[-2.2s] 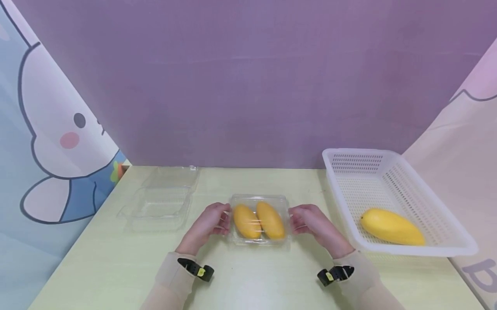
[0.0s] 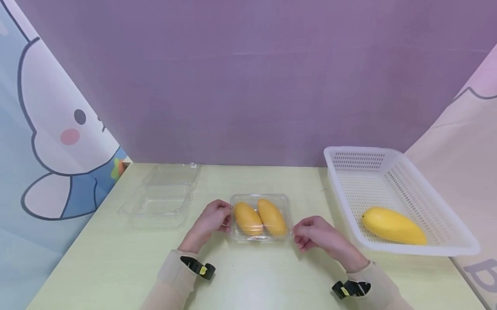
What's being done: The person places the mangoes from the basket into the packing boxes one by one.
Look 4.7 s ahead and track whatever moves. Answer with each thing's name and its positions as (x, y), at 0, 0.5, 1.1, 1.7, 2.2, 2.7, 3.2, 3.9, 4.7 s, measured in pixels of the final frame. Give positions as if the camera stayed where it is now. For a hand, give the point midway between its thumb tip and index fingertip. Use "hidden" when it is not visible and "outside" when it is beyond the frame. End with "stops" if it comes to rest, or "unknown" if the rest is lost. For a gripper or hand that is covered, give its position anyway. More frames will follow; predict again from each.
clear plastic clamshell box with two small mangoes: (261, 217) (261, 217) (260, 216) (261, 216) (262, 215) (266, 211) (271, 209) (279, 205) (283, 196)
left hand: (231, 209) (231, 209) (230, 208) (228, 223) (232, 224) (238, 220) (243, 218) (245, 217) (216, 203)
right hand: (291, 234) (289, 240) (290, 241) (289, 240) (289, 239) (296, 227) (272, 210) (269, 210) (274, 200)

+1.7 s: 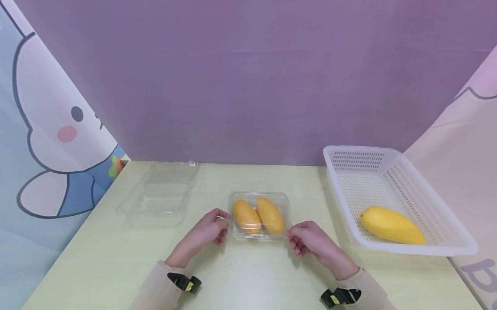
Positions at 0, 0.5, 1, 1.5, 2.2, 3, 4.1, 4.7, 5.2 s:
clear plastic clamshell box with two small mangoes: (259, 215) (260, 214) (265, 210) (269, 209) (277, 204) (282, 196) (284, 191) (285, 187) (285, 186)
left hand: (227, 222) (231, 223) (236, 219) (242, 217) (243, 216) (214, 202) (156, 175) (130, 177) (125, 193)
right hand: (287, 240) (288, 238) (294, 226) (270, 210) (268, 209) (273, 199) (276, 193) (277, 189) (278, 186)

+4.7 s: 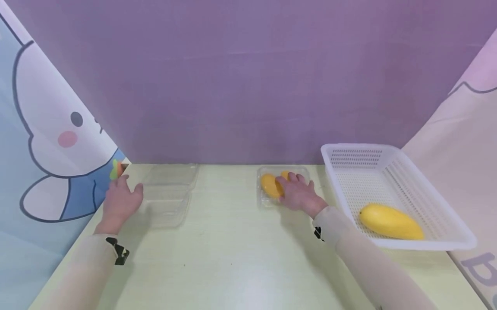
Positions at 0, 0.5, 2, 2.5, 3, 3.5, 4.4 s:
clear plastic clamshell box: (163, 198) (162, 199) (173, 200) (181, 201) (190, 202) (199, 203) (213, 207)
left hand: (130, 180) (126, 196) (139, 201) (147, 201) (157, 202) (167, 203) (181, 206)
right hand: (277, 188) (278, 186) (294, 196) (313, 192) (338, 191) (360, 197) (372, 213)

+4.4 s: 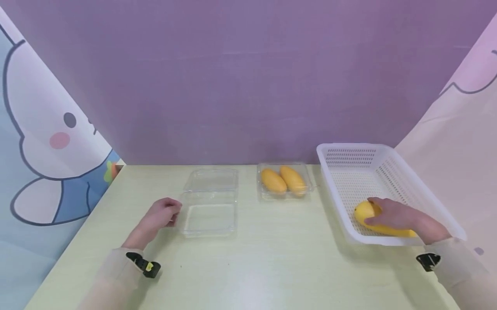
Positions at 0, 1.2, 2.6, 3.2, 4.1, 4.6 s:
clear plastic clamshell box: (210, 207) (218, 210) (220, 212) stops
large yellow mango: (381, 220) (378, 217) (376, 194) (355, 192) (309, 190) (290, 190)
left hand: (177, 207) (187, 210) (188, 212) stops
right hand: (367, 211) (360, 208) (364, 177) (350, 173) (308, 176) (286, 177)

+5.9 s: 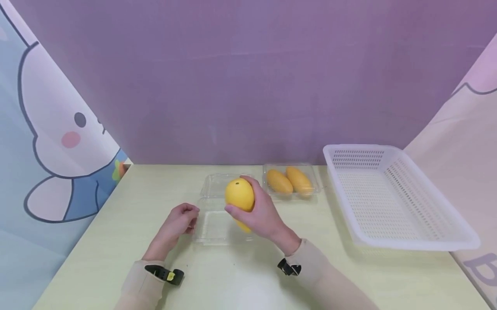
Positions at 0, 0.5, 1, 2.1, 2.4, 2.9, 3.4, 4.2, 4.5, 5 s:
clear plastic clamshell box: (221, 214) (218, 223) (215, 229) (219, 232) (218, 232) (227, 215) stops
large yellow mango: (241, 201) (227, 202) (219, 207) (215, 217) (217, 217) (225, 221) stops
right hand: (232, 193) (220, 197) (214, 205) (213, 219) (218, 218) (233, 203) (246, 197) (249, 198) (248, 198) (251, 189)

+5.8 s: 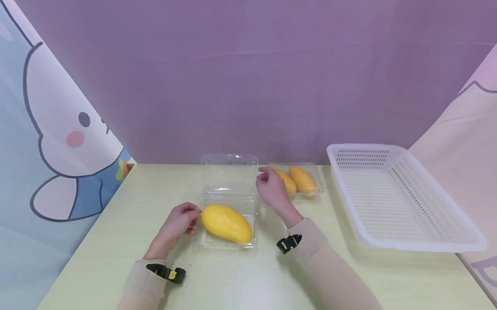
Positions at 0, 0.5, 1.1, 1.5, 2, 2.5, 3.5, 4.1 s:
right hand: (257, 174) (256, 169) (256, 170) (257, 181) (258, 191) (259, 205) (257, 212) (258, 216)

